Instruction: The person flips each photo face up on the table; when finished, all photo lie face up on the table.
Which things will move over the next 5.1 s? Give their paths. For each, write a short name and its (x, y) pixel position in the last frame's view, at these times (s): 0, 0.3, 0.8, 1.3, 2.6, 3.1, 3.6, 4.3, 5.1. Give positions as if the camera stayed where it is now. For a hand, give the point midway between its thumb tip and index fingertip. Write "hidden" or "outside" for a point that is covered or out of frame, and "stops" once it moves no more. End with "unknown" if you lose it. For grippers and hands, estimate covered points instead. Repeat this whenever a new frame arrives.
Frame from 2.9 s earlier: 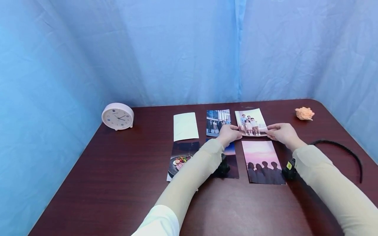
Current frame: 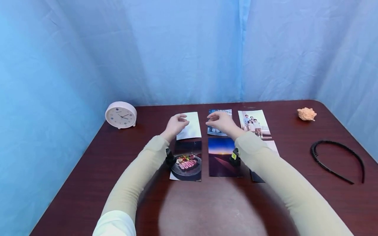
ramen bowl photo: (189, 126) (189, 126) (189, 126) (188, 125) (188, 122) (182, 121) (185, 117) (198, 106) (195, 109)
left hand: (191, 119) (183, 121) (181, 124) (184, 129) (184, 131) (177, 116) (174, 112) (181, 118) (181, 119)
right hand: (210, 121) (203, 123) (198, 128) (197, 129) (197, 131) (195, 129) (199, 115) (211, 112) (208, 115)

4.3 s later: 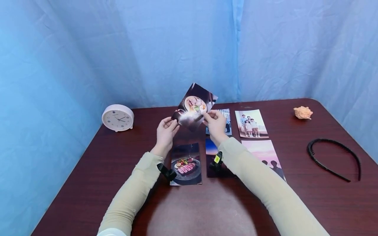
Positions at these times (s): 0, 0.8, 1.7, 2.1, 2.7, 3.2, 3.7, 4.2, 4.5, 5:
ramen bowl photo: (194, 107) (191, 110) (187, 123) (184, 126) (185, 128) (186, 121) (191, 117) (192, 117) (192, 118) (187, 116)
left hand: (178, 119) (178, 121) (171, 119) (169, 116) (175, 110) (167, 109) (178, 123) (181, 130) (183, 132) (178, 129)
right hand: (207, 112) (205, 116) (217, 112) (209, 119) (200, 130) (201, 126) (203, 124) stops

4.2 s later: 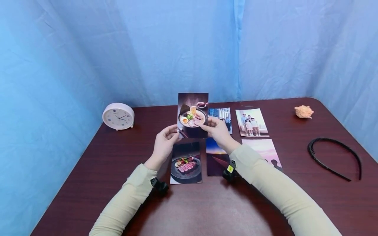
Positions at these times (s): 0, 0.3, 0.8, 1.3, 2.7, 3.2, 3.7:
ramen bowl photo: (193, 116) (192, 117) (188, 114) (186, 117) (188, 122) (186, 123) (186, 124)

